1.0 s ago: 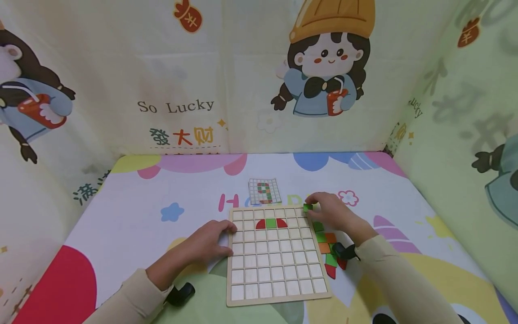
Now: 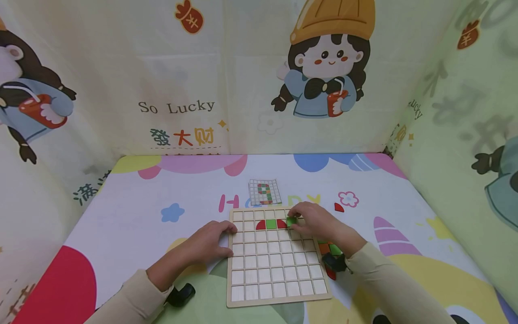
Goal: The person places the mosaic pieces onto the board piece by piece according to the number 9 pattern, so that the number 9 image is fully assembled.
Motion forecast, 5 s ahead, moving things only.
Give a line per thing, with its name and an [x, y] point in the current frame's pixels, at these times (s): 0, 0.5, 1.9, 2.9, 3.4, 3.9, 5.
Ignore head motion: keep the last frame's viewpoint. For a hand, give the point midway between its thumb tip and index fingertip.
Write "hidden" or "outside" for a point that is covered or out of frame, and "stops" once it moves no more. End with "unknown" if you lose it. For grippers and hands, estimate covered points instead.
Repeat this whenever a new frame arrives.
green square tile: [291, 221] [286, 227] [283, 234] stops
right hand: [292, 225] [285, 232] [283, 238] [284, 235] [290, 224] [312, 222] [318, 222]

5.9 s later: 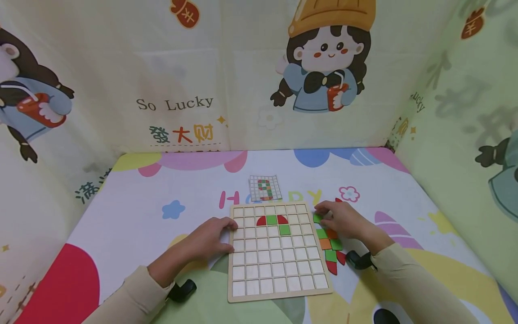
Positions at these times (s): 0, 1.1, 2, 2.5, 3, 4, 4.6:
green square tile: [317, 219] [313, 212] [289, 215] [279, 219] [272, 224] [264, 231] [264, 231]
right hand: [318, 219] [316, 212] [292, 215] [282, 219] [274, 224] [263, 231] [262, 232]

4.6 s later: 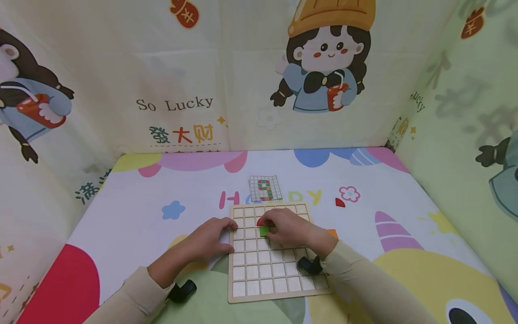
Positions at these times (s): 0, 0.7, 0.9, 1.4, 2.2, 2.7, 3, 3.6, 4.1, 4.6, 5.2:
right hand: [262, 232] [262, 232] [261, 233] [261, 232] [260, 233] [264, 230] [277, 220] [315, 206] [332, 208] [330, 223] [329, 229]

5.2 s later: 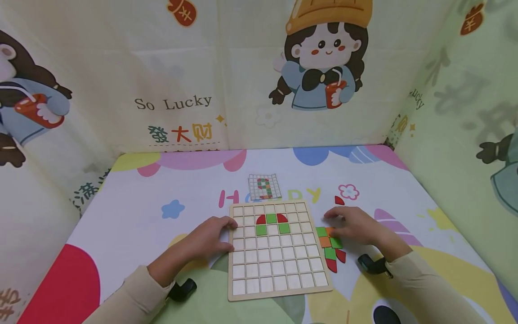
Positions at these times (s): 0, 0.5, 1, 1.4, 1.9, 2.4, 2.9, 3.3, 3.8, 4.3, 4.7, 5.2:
orange square tile: [330, 231] [328, 226] [328, 225] [327, 221] [314, 223] [299, 229] [290, 235] [288, 238] stops
right hand: [328, 228] [329, 229] [328, 228] [327, 224] [314, 225] [299, 232] [289, 239] [287, 242] stops

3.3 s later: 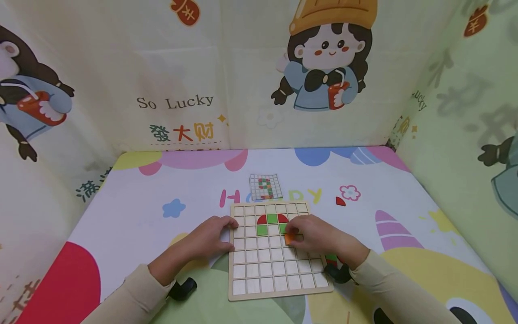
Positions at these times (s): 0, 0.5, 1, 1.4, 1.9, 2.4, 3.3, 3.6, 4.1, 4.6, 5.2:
right hand: [288, 243] [288, 243] [287, 244] [287, 244] [286, 243] [286, 243] [306, 227] [318, 226] [322, 228] stops

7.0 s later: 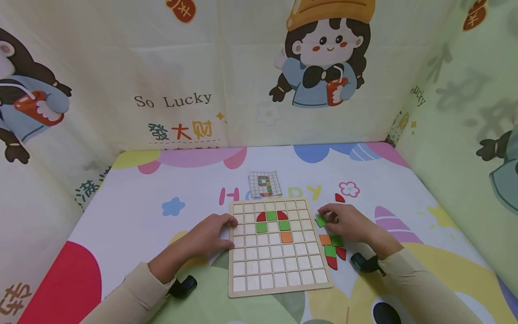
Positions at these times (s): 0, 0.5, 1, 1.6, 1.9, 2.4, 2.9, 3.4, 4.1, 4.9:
green square tile: [321, 221] [321, 221] [317, 219] [300, 221] [292, 222] [282, 224] [276, 228] [274, 230] [275, 234] [274, 236]
right hand: [322, 223] [324, 223] [320, 220] [302, 223] [294, 223] [283, 226] [278, 229] [276, 233] [276, 237] [275, 239]

